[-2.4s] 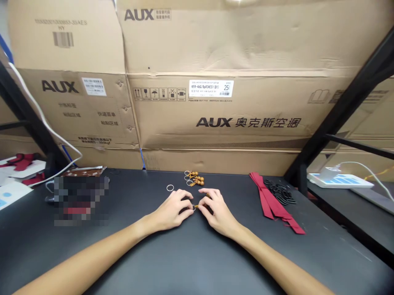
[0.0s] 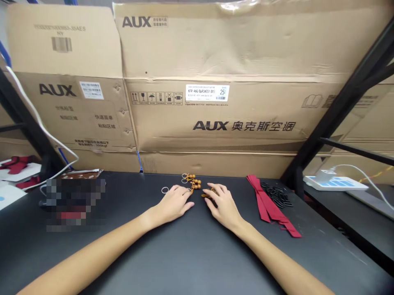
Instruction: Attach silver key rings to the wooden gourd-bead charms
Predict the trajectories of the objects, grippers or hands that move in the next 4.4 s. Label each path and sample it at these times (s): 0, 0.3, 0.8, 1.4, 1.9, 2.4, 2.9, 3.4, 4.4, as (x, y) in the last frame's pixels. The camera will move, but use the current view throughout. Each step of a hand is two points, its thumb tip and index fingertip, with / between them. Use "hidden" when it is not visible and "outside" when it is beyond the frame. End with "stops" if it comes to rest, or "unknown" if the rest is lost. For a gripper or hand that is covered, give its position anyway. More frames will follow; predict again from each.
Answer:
silver key ring: (187, 194) (188, 200) (189, 212) (189, 214) (188, 216) (188, 216) (188, 215) (187, 212) hidden
silver key ring: (184, 180) (184, 180) (184, 180) (184, 180) (184, 180) (184, 180) (184, 180) (184, 180) (189, 202)
wooden gourd-bead charm: (196, 186) (194, 212) (201, 212) (200, 209) (198, 213) (198, 213) (198, 214) (200, 207) (208, 199)
wooden gourd-bead charm: (196, 181) (196, 181) (196, 181) (196, 181) (196, 181) (196, 181) (196, 181) (196, 181) (195, 191)
left hand: (194, 203)/(195, 194) (191, 221)/(197, 218) (189, 216)/(190, 217) (191, 216)/(191, 220) (191, 219)/(190, 222) (190, 218)/(191, 221) (190, 218)/(191, 221) (188, 214)/(188, 217) (191, 213)/(191, 209)
right hand: (208, 198)/(204, 191) (200, 210)/(193, 206) (201, 210)/(200, 213) (202, 208)/(199, 210) (198, 211)/(195, 212) (199, 211)/(195, 211) (198, 211)/(195, 212) (202, 205)/(198, 206) (213, 199)/(205, 193)

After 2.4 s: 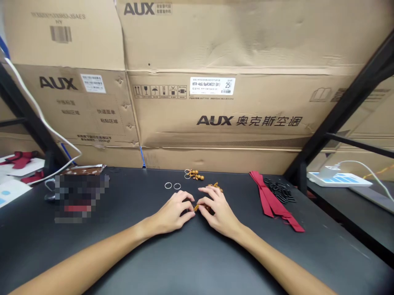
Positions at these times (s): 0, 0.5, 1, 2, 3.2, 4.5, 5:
silver key ring: (192, 211) (193, 210) (191, 207) hidden (176, 188) stops
silver key ring: (187, 176) (187, 176) (187, 176) (193, 197) (191, 210) (192, 207) (181, 190)
wooden gourd-bead charm: (201, 208) (202, 209) (204, 202) (211, 194) (213, 187) hidden hidden
wooden gourd-bead charm: (199, 177) (199, 177) (199, 177) (198, 187) (198, 210) (203, 203) (209, 195)
left hand: (193, 213)/(194, 215) (194, 213)/(195, 216) (191, 209)/(191, 212) (194, 208)/(194, 204) (192, 211)/(192, 213) (192, 209)/(192, 213) (182, 190)/(182, 189)
right hand: (202, 206)/(198, 206) (202, 206)/(198, 207) (205, 200)/(201, 201) (216, 194)/(207, 188) (201, 208)/(199, 212) (205, 201)/(203, 204) (209, 192)/(206, 190)

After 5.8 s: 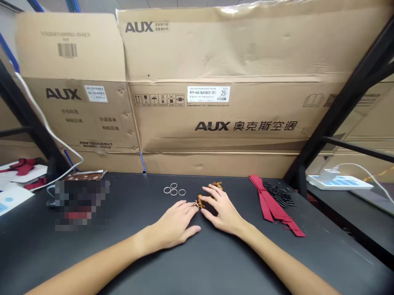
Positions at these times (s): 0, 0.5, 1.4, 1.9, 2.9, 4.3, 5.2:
silver key ring: (195, 205) (197, 213) (193, 211) (193, 212) (192, 214) stops
wooden gourd-bead charm: (200, 201) (205, 209) (201, 211) (202, 211) (200, 212) stops
left hand: (200, 228)/(202, 210) (195, 221)/(200, 214) (192, 211)/(193, 218) (192, 210)/(194, 217) (193, 215)/(195, 218) stops
right hand: (204, 209)/(199, 199) (204, 211)/(202, 213) (202, 211)/(200, 214) (202, 210)/(200, 214) (201, 212)/(198, 211) (198, 216)/(197, 215) (199, 214)/(197, 215)

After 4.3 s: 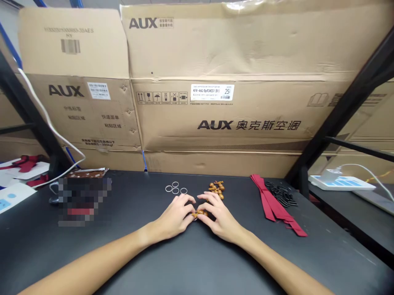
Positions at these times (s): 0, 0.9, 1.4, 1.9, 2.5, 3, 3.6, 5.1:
silver key ring: (194, 216) (194, 214) (195, 213) (197, 213) (199, 213) (184, 198) hidden (165, 187)
wooden gourd-bead charm: (199, 213) (200, 212) (200, 213) (200, 213) (205, 204) (208, 201) (210, 196) (215, 192)
left hand: (196, 215)/(196, 217) (196, 216)/(198, 219) (198, 218)/(197, 218) (197, 220)/(198, 218) (196, 216)/(199, 219) (186, 201)/(186, 198) (183, 197)/(186, 188) (190, 213)/(191, 193)
right hand: (200, 214)/(199, 214) (201, 212)/(199, 213) (201, 213)/(199, 214) (201, 214)/(199, 215) (205, 206)/(204, 206) (208, 203)/(206, 194) (206, 195)/(205, 187) (194, 223)/(191, 198)

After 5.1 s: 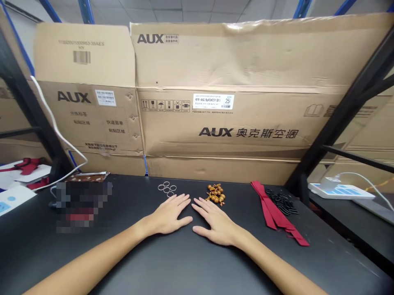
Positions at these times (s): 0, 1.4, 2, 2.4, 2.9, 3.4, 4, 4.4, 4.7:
silver key ring: (171, 195) (171, 195) (182, 199) (190, 201) (191, 207) stops
wooden gourd-bead charm: (214, 198) (214, 198) (214, 198) (214, 198) (215, 196) (208, 207) (204, 209) stops
left hand: (191, 219)/(192, 199) (190, 223)/(190, 198) (187, 206)/(178, 191) (191, 218)/(196, 211) (189, 212)/(191, 210) (189, 211)/(192, 214) (192, 217)/(189, 215) (189, 213)/(191, 215) (191, 214)/(190, 216)

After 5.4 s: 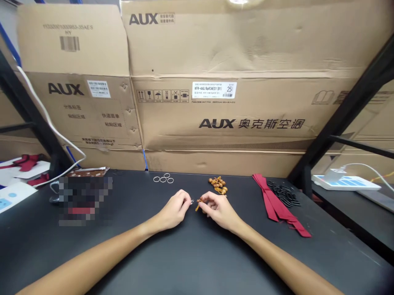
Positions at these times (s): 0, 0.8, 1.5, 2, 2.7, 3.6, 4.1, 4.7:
left hand: (190, 199)/(189, 206) (194, 201)/(191, 210) (194, 202)/(192, 212) (194, 202)/(191, 211) (191, 210)/(187, 208) (190, 205)/(190, 209) stops
right hand: (198, 203)/(201, 205) (195, 208)/(199, 207) (194, 212)/(204, 213) (195, 210)/(203, 209) (201, 207)/(201, 205) (203, 204)/(202, 203) (202, 205)/(202, 203) (201, 209)/(199, 207)

